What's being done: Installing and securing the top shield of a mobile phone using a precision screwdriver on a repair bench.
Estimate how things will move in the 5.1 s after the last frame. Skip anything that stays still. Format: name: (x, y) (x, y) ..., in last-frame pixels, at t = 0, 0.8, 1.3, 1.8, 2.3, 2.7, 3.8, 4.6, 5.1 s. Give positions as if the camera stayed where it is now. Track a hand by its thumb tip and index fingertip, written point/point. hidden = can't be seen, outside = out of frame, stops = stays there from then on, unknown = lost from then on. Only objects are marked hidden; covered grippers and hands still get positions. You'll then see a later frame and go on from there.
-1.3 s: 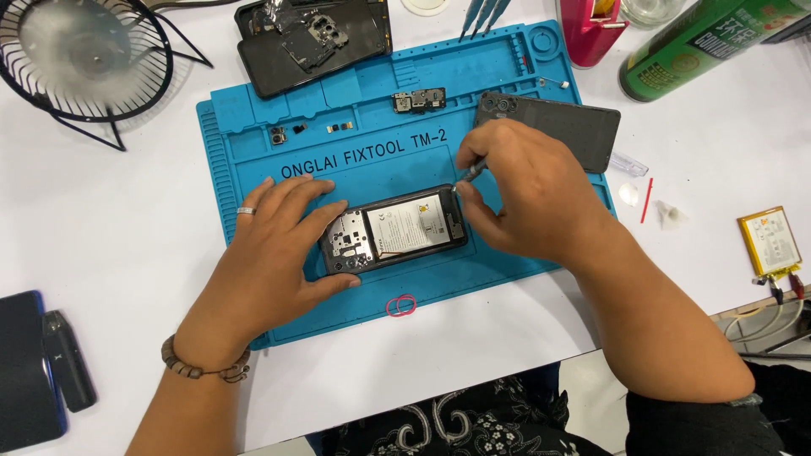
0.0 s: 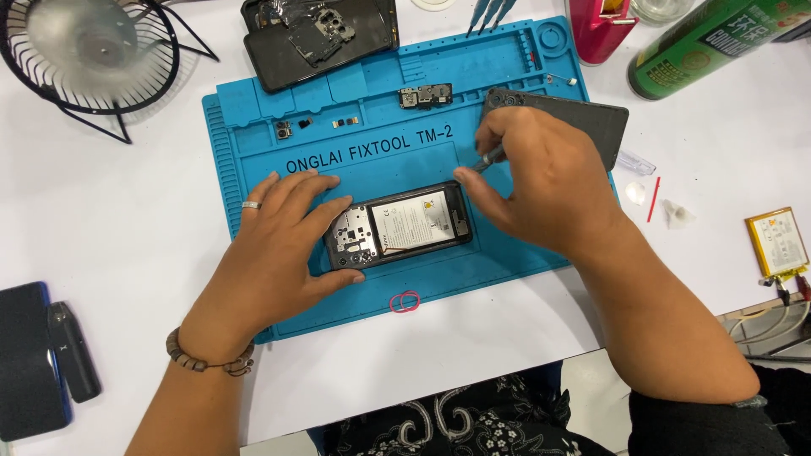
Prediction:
gray metal precision screwdriver: (490, 157) (496, 147) (428, 205) (498, 158) (493, 162) hidden hidden hidden hidden
left hand: (359, 281)/(351, 202) (363, 271)/(350, 198) (373, 249)/(367, 254) (294, 210)/(283, 216) (290, 214)/(288, 210) (363, 268)/(350, 206) (350, 282)/(344, 204) stops
right hand: (461, 168)/(487, 142) (485, 154)/(511, 127) (423, 216)/(450, 189) (481, 164)/(491, 143) (476, 169)/(486, 149) (445, 187)/(488, 177) (509, 181)/(500, 189) (475, 195)/(492, 183) (508, 191)/(501, 186)

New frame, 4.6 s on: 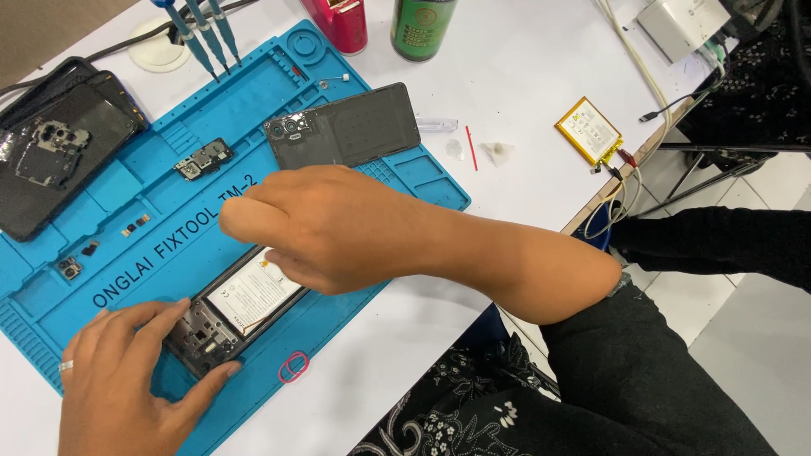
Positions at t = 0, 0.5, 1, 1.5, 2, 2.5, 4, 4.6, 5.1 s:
gray metal precision screwdriver: hidden hidden hidden hidden hidden (272, 225) (274, 208) (213, 284) (263, 209)
left hand: (234, 372)/(182, 303) (233, 371)/(182, 303) (230, 369)/(181, 302) (215, 371)/(167, 295) (221, 367)/(171, 297) (230, 367)/(180, 306) (225, 363)/(173, 306) (191, 360)/(181, 345) (96, 347)/(98, 375)
right hand: (276, 243)/(265, 234) (304, 224)/(276, 232) (279, 232)/(278, 228) (269, 223)/(247, 210) (251, 225)/(269, 209) (288, 233)/(262, 230) (279, 220)/(262, 199) (227, 284)/(228, 250) (254, 209)/(260, 187)

